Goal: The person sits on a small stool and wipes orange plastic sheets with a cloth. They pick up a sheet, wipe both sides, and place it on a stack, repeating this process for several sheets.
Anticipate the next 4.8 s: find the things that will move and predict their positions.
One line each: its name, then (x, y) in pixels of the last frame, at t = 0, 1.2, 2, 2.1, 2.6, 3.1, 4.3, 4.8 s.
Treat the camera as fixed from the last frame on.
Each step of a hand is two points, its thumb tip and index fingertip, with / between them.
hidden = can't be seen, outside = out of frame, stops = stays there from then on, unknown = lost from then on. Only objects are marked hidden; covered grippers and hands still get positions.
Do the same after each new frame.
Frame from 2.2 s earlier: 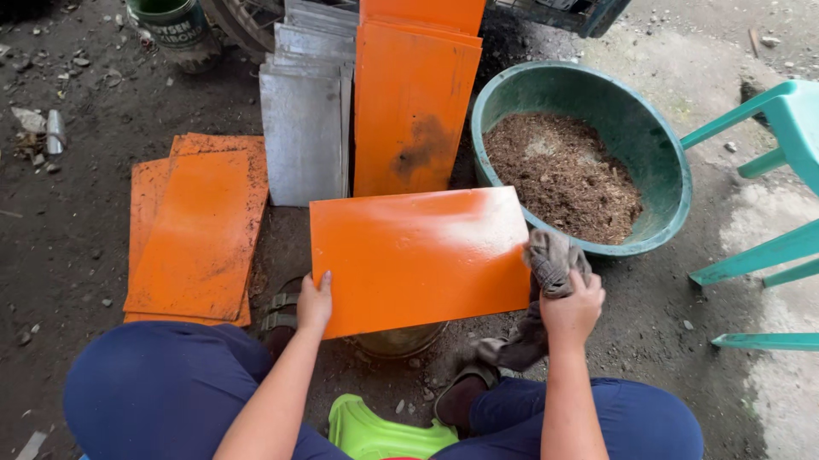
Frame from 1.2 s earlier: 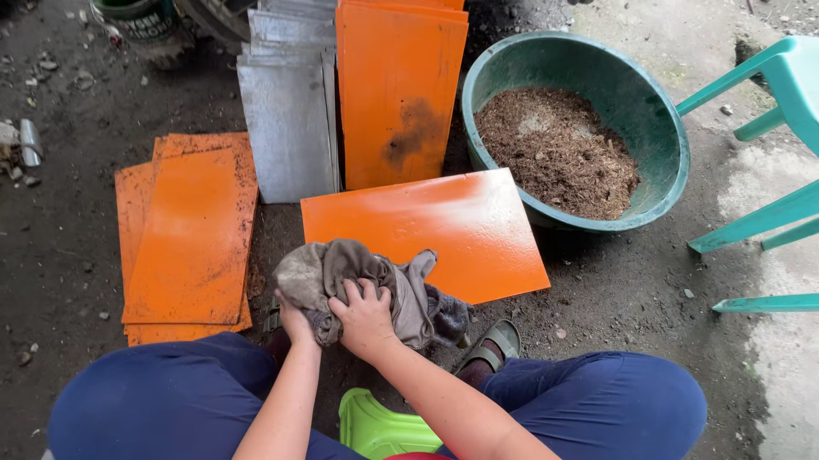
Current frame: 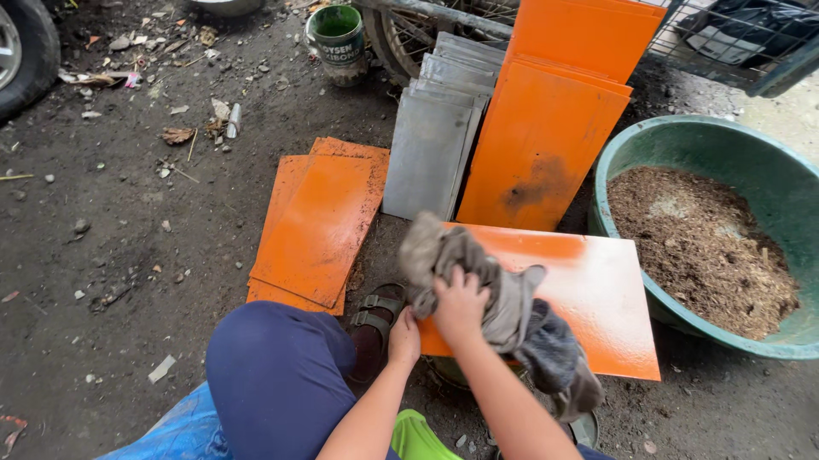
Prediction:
grey-brown wiping cloth: (496, 304) (753, 344) (731, 341) (730, 343) (716, 343) (712, 324) (685, 303) (662, 256)
glossy orange plastic sheet: (537, 299) (495, 283) (649, 173) (631, 209) (580, 183) (581, 106) (542, 155) (542, 155)
left hand: (414, 305)/(416, 301) (424, 224)/(408, 231) (704, 117)/(655, 82) (666, 146)/(618, 121) (576, 136)/(586, 98) (578, 50)/(588, 15) (483, 136)/(504, 113) (261, 232)/(251, 232)
right hand: (449, 298)/(443, 277) (780, 338)/(814, 337) (755, 333)/(788, 333) (749, 331)/(786, 330) (734, 332)/(768, 329) (724, 320)/(753, 314) (692, 306)/(715, 295) (674, 284)/(701, 279)

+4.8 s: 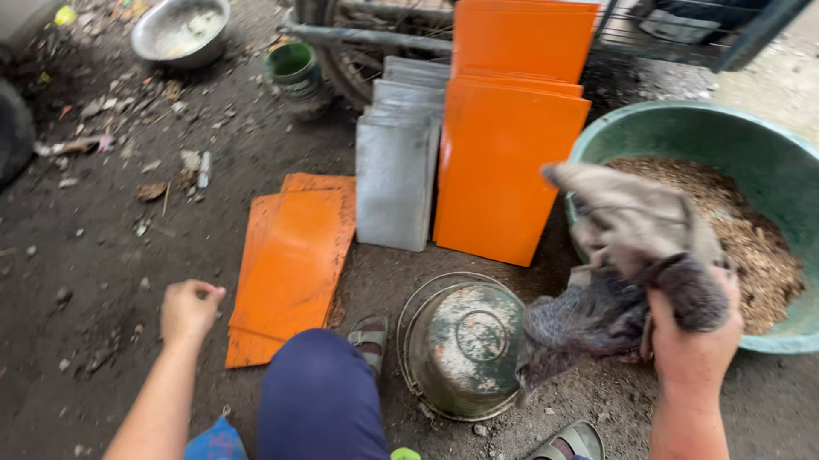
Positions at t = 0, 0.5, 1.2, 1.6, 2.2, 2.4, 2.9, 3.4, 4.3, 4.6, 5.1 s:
grey-brown wiping cloth: (627, 262) (517, 309) (523, 314) (523, 317) (526, 317) (524, 317) (520, 314) (515, 323) (528, 292) (631, 309) outside
orange plastic sheet with dirt streaks: (292, 263) (292, 263) (292, 263) (294, 268) (307, 262) (305, 261) (294, 233) (220, 236) (239, 176) (301, 107) (467, 298)
left hand: (228, 284)/(218, 285) (303, 326)/(305, 328) (299, 357)/(300, 357) (307, 348)/(310, 348) (336, 326)/(343, 329) (333, 319)/(340, 329) (309, 282)/(300, 275) (180, 260)/(178, 256) (151, 109)/(146, 114) (180, 24)/(178, 28) (346, 296)/(354, 295)
right hand: (642, 290)/(669, 282) (503, 336)/(502, 316) (513, 340)/(513, 326) (514, 344)/(514, 327) (514, 345)/(521, 330) (510, 344)/(518, 329) (516, 341)/(515, 328) (504, 348)/(497, 330) (548, 289)/(567, 279) (666, 306)/(706, 307) outside

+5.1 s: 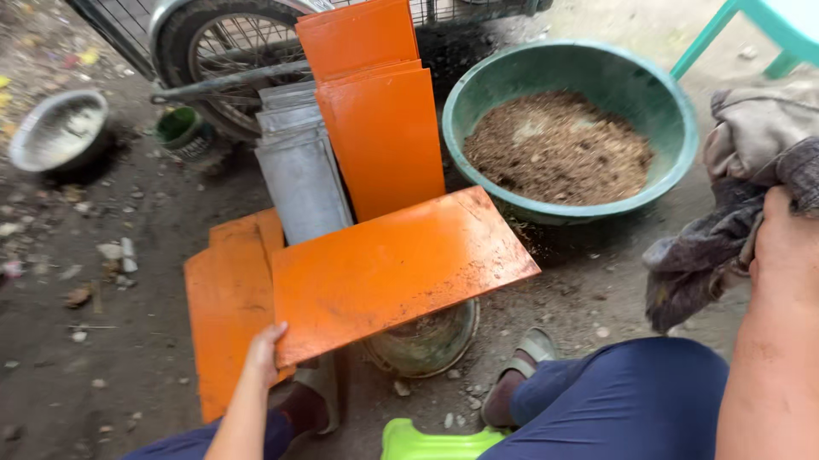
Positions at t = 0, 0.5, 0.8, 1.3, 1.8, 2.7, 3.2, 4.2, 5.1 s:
grey-brown wiping cloth: (736, 192) (473, 187) (352, 306) (488, 249) (629, 214) (434, 231) (437, 249) (603, 216) (356, 253)
orange plastic sheet with dirt streaks: (397, 271) (404, 271) (424, 260) (409, 289) (420, 287) (419, 290) (409, 306) (416, 302) (455, 288)
left hand: (287, 310)/(296, 307) (307, 319)/(309, 323) (311, 328)/(311, 330) (307, 336)/(310, 339) (301, 321)/(303, 321) (300, 332)/(303, 334) (290, 339)/(291, 341) (293, 337)/(295, 341) (280, 378)/(300, 341)
right hand: (779, 193)/(780, 192) (491, 187)/(491, 149) (328, 311)/(326, 295) (502, 267)/(495, 254) (665, 185)/(679, 171) (457, 245)/(455, 202) (413, 286)/(409, 252) (606, 201)/(608, 175) (346, 287)/(332, 270)

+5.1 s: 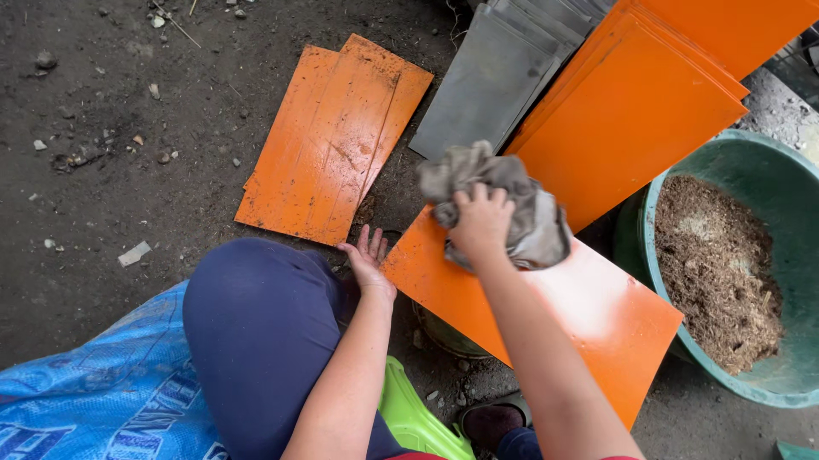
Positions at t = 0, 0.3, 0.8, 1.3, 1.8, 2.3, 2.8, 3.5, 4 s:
grey-brown wiping cloth: (496, 207) (458, 237) (536, 304) (763, 331) (458, 256) (502, 206) (579, 235) (676, 341) (512, 277)
orange plastic sheet with dirt streaks: (535, 307) (539, 291) (520, 276) (521, 285) (540, 297) (529, 304) (511, 288) (509, 288) (485, 280)
left hand: (333, 243)/(366, 221) (330, 242)/(357, 220) (340, 213)/(359, 203) (329, 201)/(342, 195) (387, 269)/(392, 260) (391, 253)/(396, 252) (365, 238)/(370, 244) (399, 219)/(381, 192) (380, 190)/(350, 170)
right hand: (458, 226)/(459, 199) (415, 278)/(407, 248) (553, 355)/(538, 327) (732, 360)/(753, 325) (429, 297)/(415, 272) (465, 227)/(457, 205) (556, 248)/(556, 230) (670, 363)/(686, 337) (470, 297)/(486, 268)

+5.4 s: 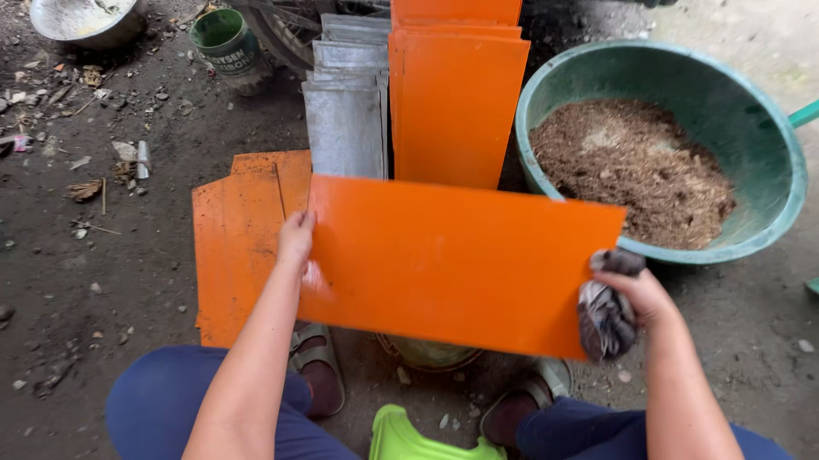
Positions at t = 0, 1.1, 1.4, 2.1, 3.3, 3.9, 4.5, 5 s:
grey-brown wiping cloth: (608, 307) (613, 280) (614, 237) (635, 262) (588, 270) (700, 269) (478, 315) (716, 320)
orange plastic sheet with dirt streaks: (454, 266) (478, 273) (470, 272) (456, 285) (426, 299) (449, 287) (430, 288) (443, 279)
left hand: (315, 202)/(322, 205) (290, 236)/(319, 241) (303, 261)/(325, 252) (327, 282)/(334, 276) (321, 298)/(331, 303) (326, 271)/(333, 282) (313, 284)/(320, 296) (327, 274)/(328, 288)
right hand: (595, 272)/(592, 256) (622, 289)/(638, 258) (647, 255)/(651, 246) (635, 255)/(668, 221) (554, 273)/(554, 252) (699, 256)/(713, 232) (467, 350)/(460, 334) (719, 304)/(706, 278)

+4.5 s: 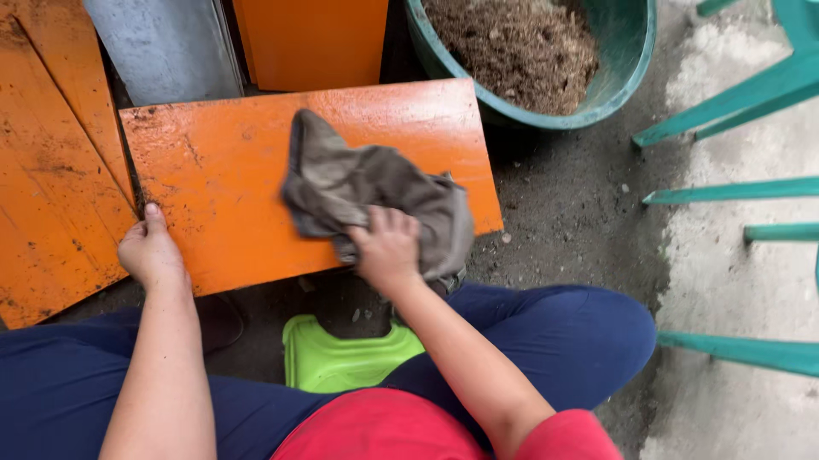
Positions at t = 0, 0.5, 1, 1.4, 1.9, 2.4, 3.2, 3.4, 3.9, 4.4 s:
grey-brown wiping cloth: (374, 204) (577, 175) (392, 158) (272, 148) (485, 115) (308, 168) (545, 124) (554, 80) (302, 176) (267, 82)
orange plastic sheet with dirt streaks: (314, 181) (328, 170) (335, 166) (348, 185) (338, 185) (344, 190) (348, 175) (350, 168) (352, 158) (352, 170)
left hand: (150, 199)/(166, 213) (167, 183)/(176, 201) (190, 195)/(191, 203) (182, 209)/(185, 214) (187, 208)/(190, 215) (176, 204)/(177, 213) (154, 191)/(156, 189) (135, 214)/(156, 206) (212, 238)/(221, 225) (225, 240)/(233, 226)
right hand: (367, 242)/(357, 227) (581, 160)/(573, 137) (358, 178)/(341, 149) (254, 174)/(242, 158) (457, 99)/(459, 81) (256, 188)/(252, 180) (558, 96)/(572, 83) (551, 83)/(550, 53) (317, 239)/(275, 234) (243, 117)/(218, 100)

